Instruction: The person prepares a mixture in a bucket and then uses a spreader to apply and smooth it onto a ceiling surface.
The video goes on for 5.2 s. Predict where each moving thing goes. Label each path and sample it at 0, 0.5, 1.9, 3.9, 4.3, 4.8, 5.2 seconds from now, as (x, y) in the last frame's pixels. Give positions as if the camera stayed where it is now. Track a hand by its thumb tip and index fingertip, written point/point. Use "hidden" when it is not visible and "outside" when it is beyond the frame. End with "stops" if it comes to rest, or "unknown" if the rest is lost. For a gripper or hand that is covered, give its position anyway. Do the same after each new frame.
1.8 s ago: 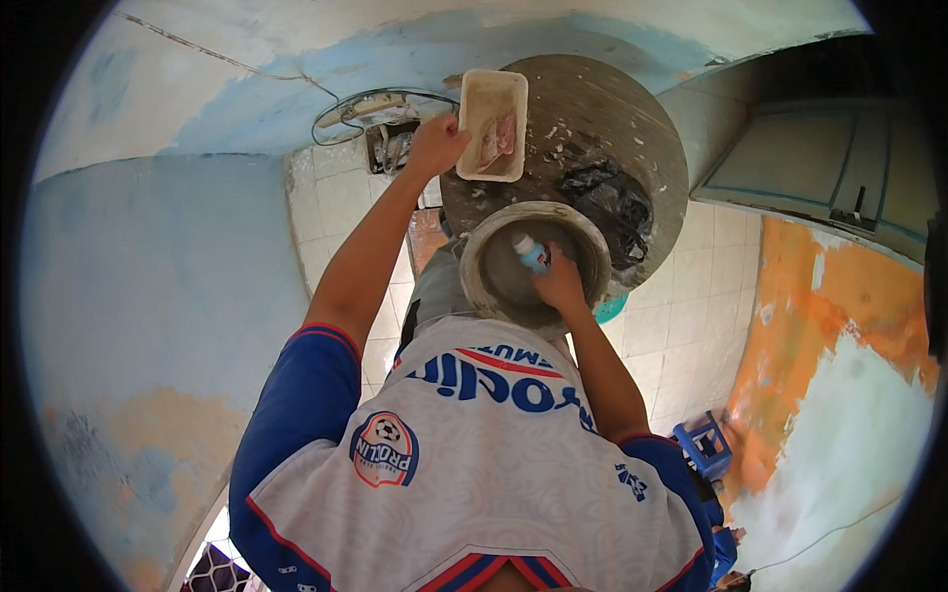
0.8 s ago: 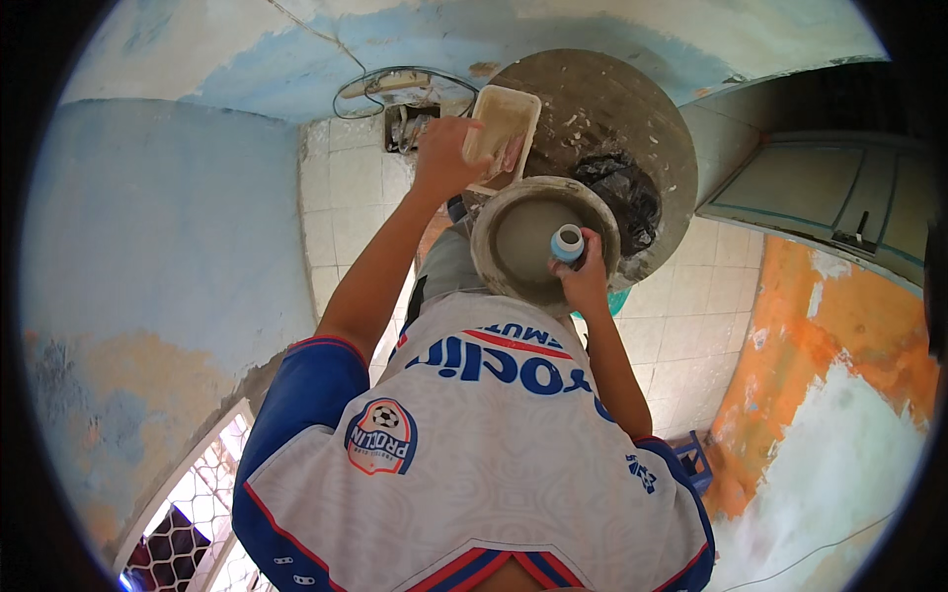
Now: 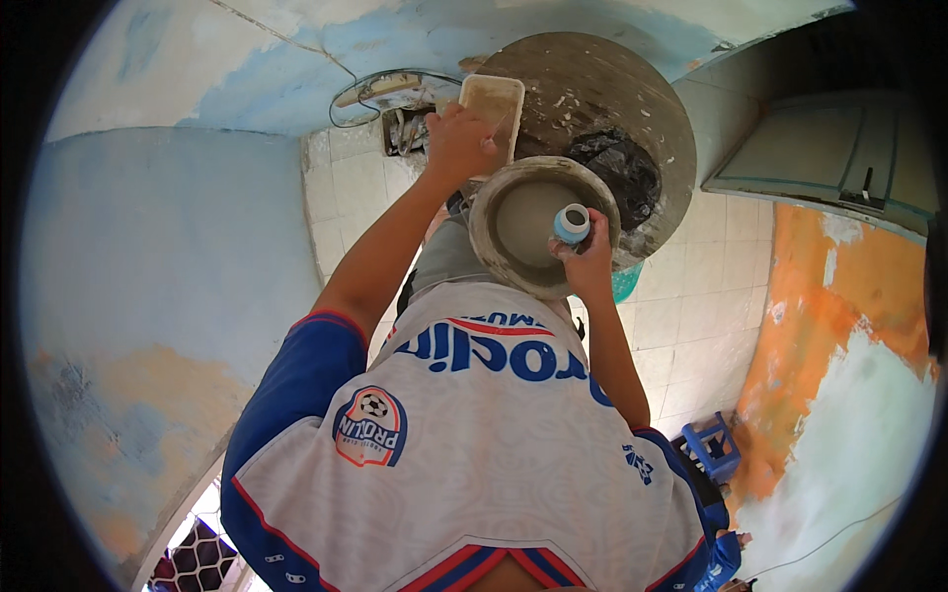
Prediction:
small blue and white bottle: (573, 226) (542, 190) (497, 126) (553, 247) stops
red plastic spreader: (490, 141) (484, 115) (479, 56) (528, 199) (558, 228) (607, 224) (587, 229)
left hand: (491, 147)/(486, 141) (468, 125)/(460, 125) (439, 57)/(432, 56) (496, 216)/(496, 209) (539, 226)/(540, 213) (552, 228)/(551, 219) (536, 216)/(534, 211)
right hand: (555, 244)/(578, 213) (534, 220)/(563, 188) (506, 166)/(538, 138) (567, 240)/(574, 216) (575, 238)/(575, 223) (638, 237)/(639, 232) (607, 236)/(609, 231)

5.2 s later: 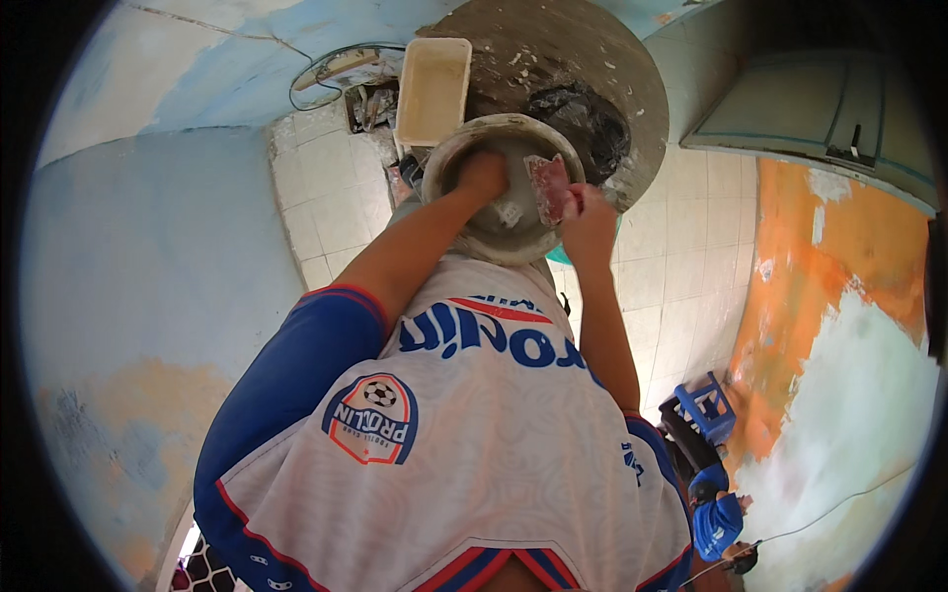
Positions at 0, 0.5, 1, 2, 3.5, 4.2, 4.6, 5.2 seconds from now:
red plastic spreader: (550, 188) (525, 171) (524, 171) (522, 173) (520, 171) (525, 171) stops
left hand: (499, 180)/(498, 175) (522, 164)/(524, 156) (526, 166)/(525, 166) (524, 161)/(519, 165) (511, 160)/(516, 162) (512, 161)/(515, 161) (520, 165)/(516, 164) (527, 165)/(522, 163)
right hand: (571, 194)/(574, 189) (536, 187)/(539, 189) (536, 183)/(537, 188) (535, 190)/(535, 190) (533, 178)/(537, 178) (538, 186)/(537, 187) stops

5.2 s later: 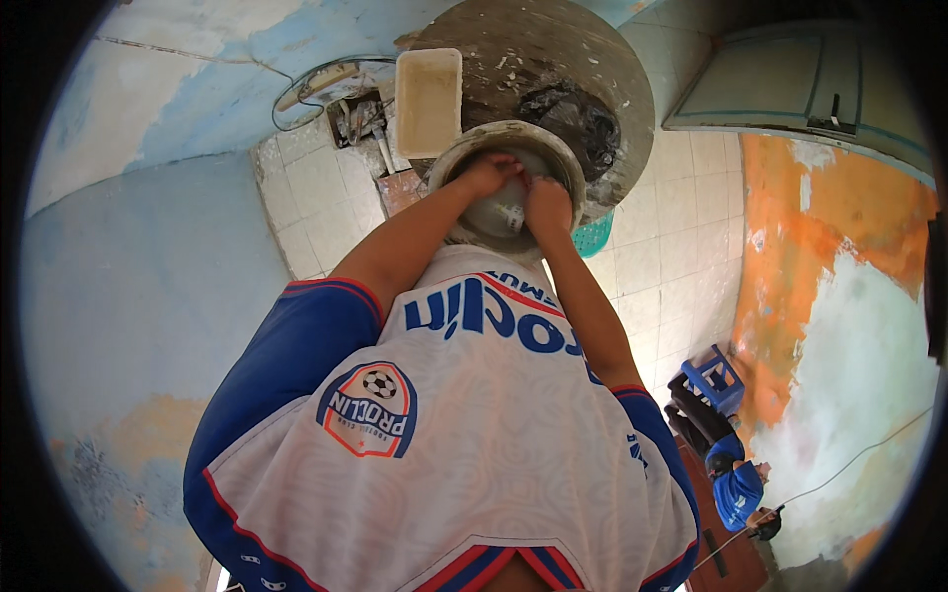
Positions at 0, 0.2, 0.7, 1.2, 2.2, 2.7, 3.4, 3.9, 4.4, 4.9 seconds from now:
red plastic spreader: (524, 178) (522, 181) (511, 196) (503, 199) (503, 197) (504, 199) (500, 201) (503, 196) stops
left hand: (522, 167)/(516, 165) (520, 163)/(516, 160) (508, 182)/(517, 185) (501, 187)/(507, 189) (501, 182)/(505, 189) (500, 187)/(504, 193) (502, 191)/(497, 190) (503, 190)/(503, 186) (492, 181)/(503, 183) (493, 181)/(506, 182)
right hand: (533, 184)/(534, 186) (531, 185)/(534, 185) (525, 214)/(528, 209) (519, 211)/(521, 209) (520, 214)/(518, 209) (517, 215)/(514, 210) (514, 218)/(510, 209) (517, 218)/(514, 213) stops

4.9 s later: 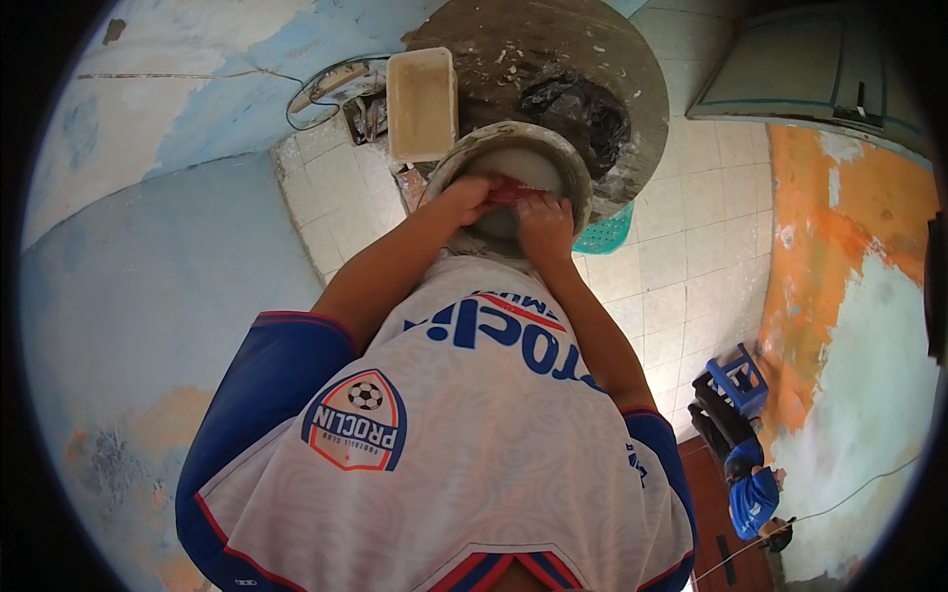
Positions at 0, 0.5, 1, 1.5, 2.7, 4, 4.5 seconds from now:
red plastic spreader: (511, 192) (520, 191) (535, 202) (528, 208) stops
left hand: (499, 178)/(513, 178) (500, 181)/(511, 184) (501, 206)/(475, 205) (517, 216)/(528, 168) (524, 187)/(517, 169) (524, 200)/(508, 157) (513, 189)/(497, 159)
right hand: (525, 212)/(523, 207) (524, 207)/(535, 193) (539, 211)/(568, 183) (546, 216)/(547, 201) (548, 211)/(545, 199) (556, 199)/(552, 186) (551, 203)/(546, 190)

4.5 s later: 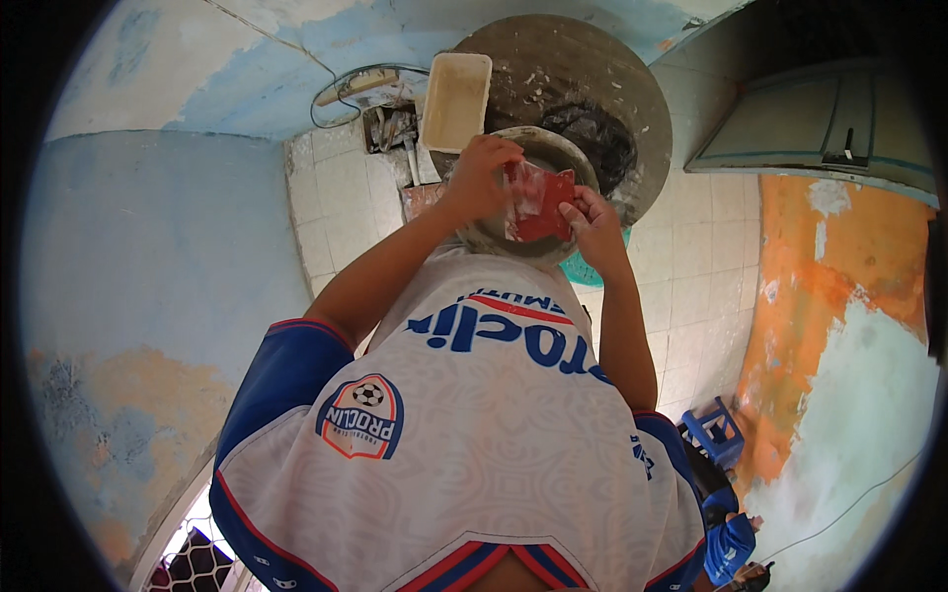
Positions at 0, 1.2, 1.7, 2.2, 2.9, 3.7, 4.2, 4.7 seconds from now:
red plastic spreader: (539, 203) (557, 219) (560, 212) (539, 207) (532, 216) (532, 200) (533, 202) (531, 195)
left hand: (530, 188)/(520, 158) (536, 197)/(534, 194) (534, 200)/(530, 202) (523, 208)/(524, 188) (520, 190)/(515, 181) (527, 200)/(525, 180) (527, 193)/(523, 185) (516, 201)/(516, 183)
right hand: (563, 205)/(559, 193) (578, 221)/(576, 206) (588, 223)/(582, 210) (557, 211)/(555, 201) (544, 188)/(547, 194) stops

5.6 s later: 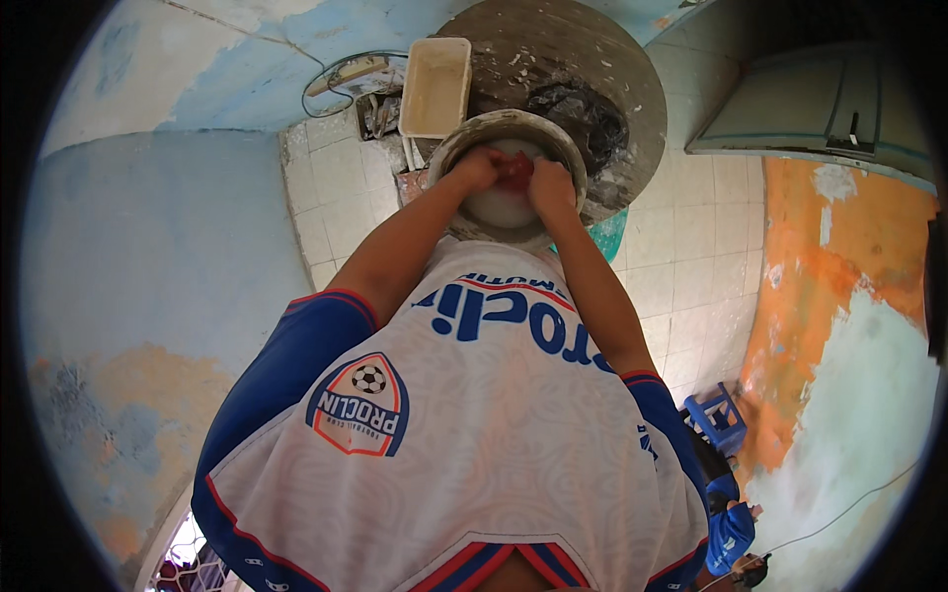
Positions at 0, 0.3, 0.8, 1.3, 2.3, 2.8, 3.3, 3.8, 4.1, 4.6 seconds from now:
red plastic spreader: (514, 173) (517, 176) (515, 183) (512, 178) (517, 181) (517, 183) (511, 179) (515, 162) (518, 166) (533, 176)
left hand: (513, 173)/(512, 165) (517, 167)/(519, 163) (507, 178)/(509, 165) (507, 161)/(508, 160) (513, 168)/(517, 161) (517, 162)/(520, 156) (504, 167)/(504, 161) (493, 168)/(496, 161) (491, 177)/(493, 175) (487, 190)/(486, 192)
right hand: (538, 167)/(537, 170) (537, 168)/(536, 172) (531, 175)/(532, 167) (532, 169)/(530, 171) (531, 176)/(534, 179) (537, 177)/(535, 173) (533, 184)/(531, 176) (534, 182)/(528, 170) (514, 189)/(510, 181) (516, 199)/(512, 195)

